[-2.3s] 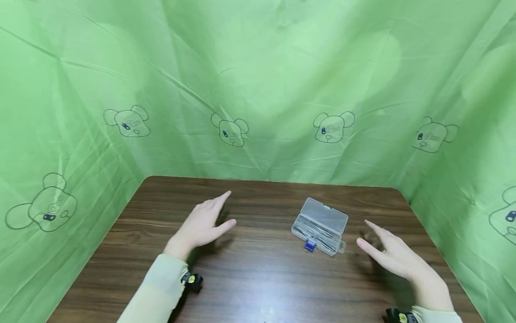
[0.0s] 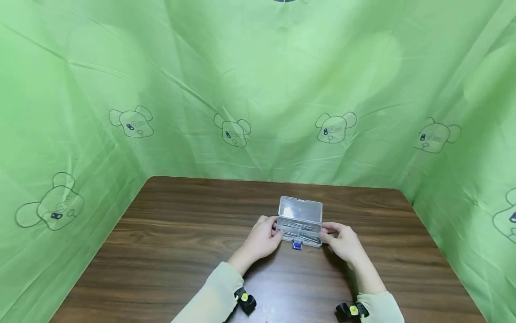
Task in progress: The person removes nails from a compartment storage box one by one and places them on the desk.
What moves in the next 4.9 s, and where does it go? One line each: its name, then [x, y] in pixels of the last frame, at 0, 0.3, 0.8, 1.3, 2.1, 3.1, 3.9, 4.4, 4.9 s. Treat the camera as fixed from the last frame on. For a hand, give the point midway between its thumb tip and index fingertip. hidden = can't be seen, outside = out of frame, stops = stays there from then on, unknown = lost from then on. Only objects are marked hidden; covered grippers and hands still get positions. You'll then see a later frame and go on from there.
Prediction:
clear plastic storage box with blue latch: [299, 222] [282, 218] [271, 218] [271, 218] [272, 219] stops
left hand: [280, 227] [263, 223] [252, 223] [251, 225] stops
right hand: [320, 232] [303, 226] [292, 225] [292, 225] [292, 226] [278, 214] [272, 223] [271, 227] [271, 227]

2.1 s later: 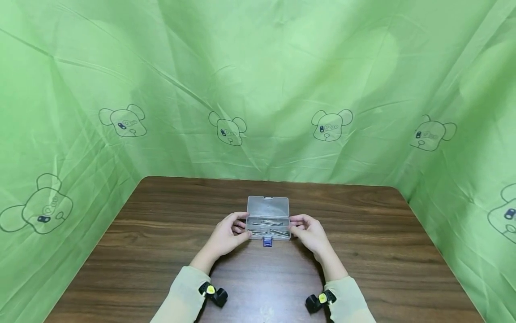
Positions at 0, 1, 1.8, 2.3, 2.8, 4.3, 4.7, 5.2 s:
thin metal nail: hidden hidden hidden hidden hidden [268, 212] [274, 199] [305, 201]
right hand: [288, 226] [275, 213] [268, 222] [267, 226] [267, 227] [268, 214] [276, 204] [303, 204]

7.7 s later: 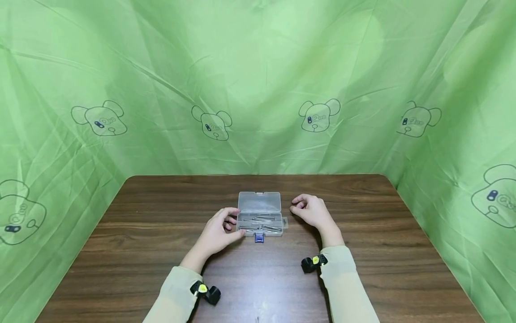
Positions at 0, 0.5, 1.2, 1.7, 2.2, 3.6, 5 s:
right hand: [292, 207] [294, 206] [292, 202] [276, 204] [266, 216] [264, 222] [264, 224]

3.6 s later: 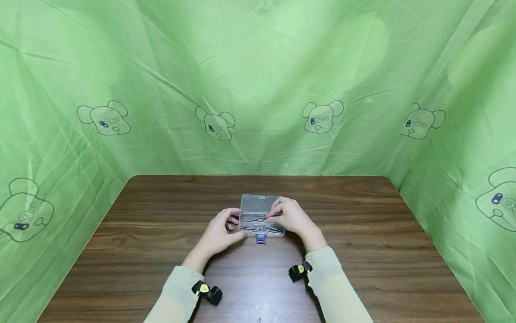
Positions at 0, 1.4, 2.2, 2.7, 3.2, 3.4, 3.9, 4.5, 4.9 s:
thin metal nail: hidden hidden hidden hidden [263, 216] [264, 209] [272, 196] [294, 192] [303, 199]
right hand: [265, 222] [265, 223] [266, 223] [265, 223] [264, 218] [264, 211] [270, 199] [292, 192] [302, 195]

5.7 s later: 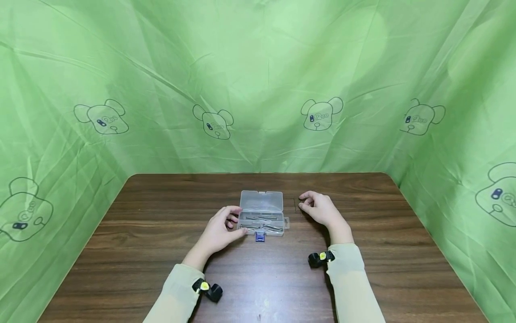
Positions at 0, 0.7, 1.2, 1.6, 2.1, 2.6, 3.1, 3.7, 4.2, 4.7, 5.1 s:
right hand: [300, 202] [301, 204] [301, 203] [299, 199] [285, 200] [270, 204] [263, 215] [263, 220] stops

